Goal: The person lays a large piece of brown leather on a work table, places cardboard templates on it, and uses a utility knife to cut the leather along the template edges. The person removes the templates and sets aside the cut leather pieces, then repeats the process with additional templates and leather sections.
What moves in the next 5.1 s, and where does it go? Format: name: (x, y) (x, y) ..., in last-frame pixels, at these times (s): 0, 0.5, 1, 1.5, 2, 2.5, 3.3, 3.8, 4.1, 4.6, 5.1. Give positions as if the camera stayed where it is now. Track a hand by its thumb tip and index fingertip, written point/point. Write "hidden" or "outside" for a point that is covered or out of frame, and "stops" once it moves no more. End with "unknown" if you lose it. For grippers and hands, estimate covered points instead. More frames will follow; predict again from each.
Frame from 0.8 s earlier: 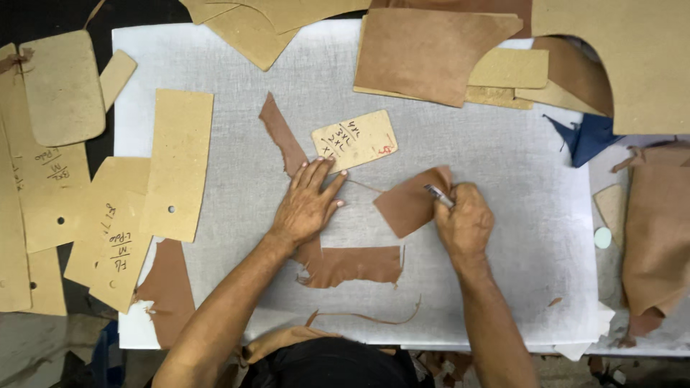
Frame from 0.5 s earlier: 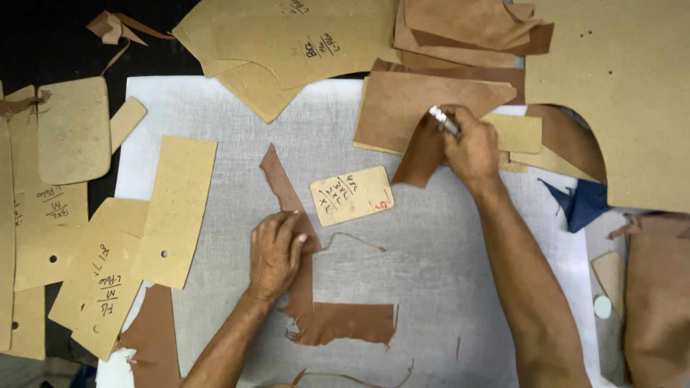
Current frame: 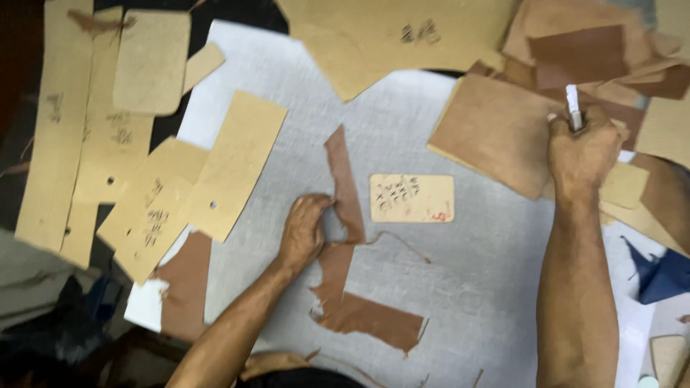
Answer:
utility knife: (575, 110) (571, 157) stops
small cardboard template marked with XL sizes: (412, 198) (408, 215) outside outside hidden hidden hidden hidden hidden hidden hidden
L-shaped brown leather offcut: (342, 248) (350, 244) (351, 265) outside hidden hidden hidden hidden hidden hidden hidden
rectangular cardboard template with hole: (237, 165) (237, 165) (237, 165) (247, 153) (255, 143) (157, 93) stops
cardboard template marked F/L M: (154, 230) (154, 230) (154, 230) (154, 230) (154, 230) (96, 195) (126, 203) stops
wide cardboard template with curved corner: (151, 178) (151, 178) (151, 178) (151, 178) (151, 178) (95, 145) (124, 144) stops
large brown leather hide: (185, 291) (185, 291) (185, 291) (185, 291) (185, 291) (185, 291) (63, 372) outside (243, 379) (337, 275) (340, 267)
left hand: (315, 215)/(330, 199) (324, 200)/(339, 188) (365, 241)/(376, 213) outside (274, 218)/(286, 182) (188, 211)/(179, 188) (10, 264)/(28, 233) outside (106, 152)/(106, 141) (202, 233)/(176, 224) (185, 257)/(174, 261)
right hand: (555, 118)/(573, 118) (433, 216)/(435, 178) outside outside outside (339, 355)/(346, 344) outside/(395, 365) unknown

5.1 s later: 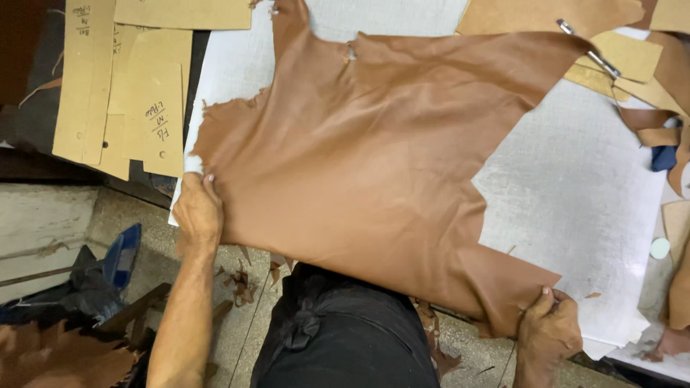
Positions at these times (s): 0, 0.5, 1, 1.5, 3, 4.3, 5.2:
large brown leather hide: (367, 167) (343, 191) (345, 184) (351, 174) (358, 170) (344, 178) (329, 175)
left hand: (212, 177)/(202, 182) (187, 225)/(180, 219) (340, 159)/(336, 117) (261, 90)/(233, 70) (399, 192)/(390, 138) (291, 156)/(277, 121) (226, 153)/(220, 148)
right hand: (547, 293)/(554, 303) (522, 341)/(529, 347) (359, 199)/(367, 156) (461, 116)/(497, 79) (556, 94)/(541, 85) (491, 107)/(509, 91) (313, 227)/(344, 194)

